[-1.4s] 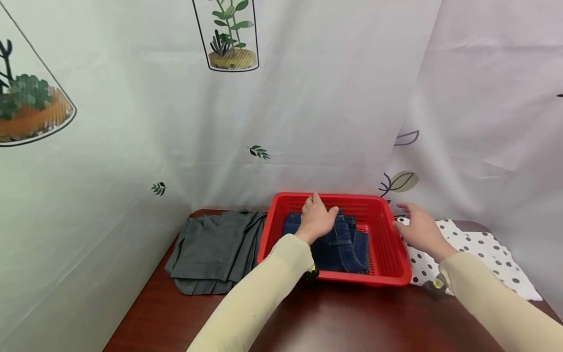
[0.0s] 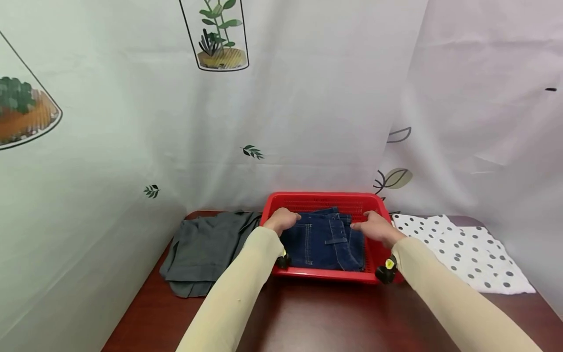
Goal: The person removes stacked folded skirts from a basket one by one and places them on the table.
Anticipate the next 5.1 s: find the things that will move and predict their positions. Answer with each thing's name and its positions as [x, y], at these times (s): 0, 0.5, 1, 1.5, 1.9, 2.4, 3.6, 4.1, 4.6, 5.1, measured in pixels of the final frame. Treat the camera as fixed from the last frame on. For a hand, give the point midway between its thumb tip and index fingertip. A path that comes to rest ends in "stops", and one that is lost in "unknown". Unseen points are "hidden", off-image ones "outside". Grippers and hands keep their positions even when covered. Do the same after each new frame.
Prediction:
folded blue denim skirt: [321, 241] [321, 241] [321, 240] [322, 240] [321, 241] [320, 239] [325, 236] [329, 233] [333, 228] [337, 223]
left hand: [296, 220] [296, 225] [294, 227] [296, 228] [293, 227] [293, 229] [291, 227] [293, 220] [297, 213] [301, 203]
right hand: [358, 223] [349, 234] [346, 237] [345, 241] [339, 242] [336, 241] [343, 229] [346, 222] [350, 214] [356, 208]

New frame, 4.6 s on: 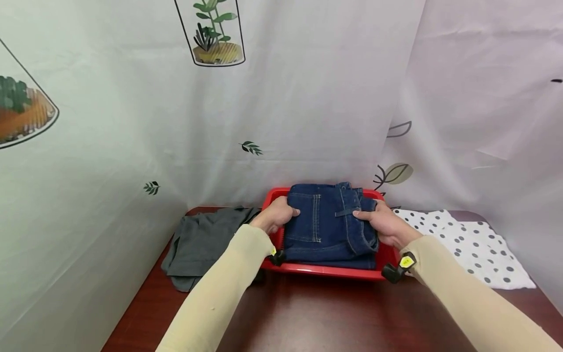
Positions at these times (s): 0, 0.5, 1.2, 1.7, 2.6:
folded blue denim skirt: [331, 225] [335, 220] [344, 220] [352, 224] [370, 241]
left hand: [296, 209] [299, 199] [306, 195] [309, 198] [322, 211]
right hand: [349, 211] [354, 205] [369, 203] [376, 204] [406, 222]

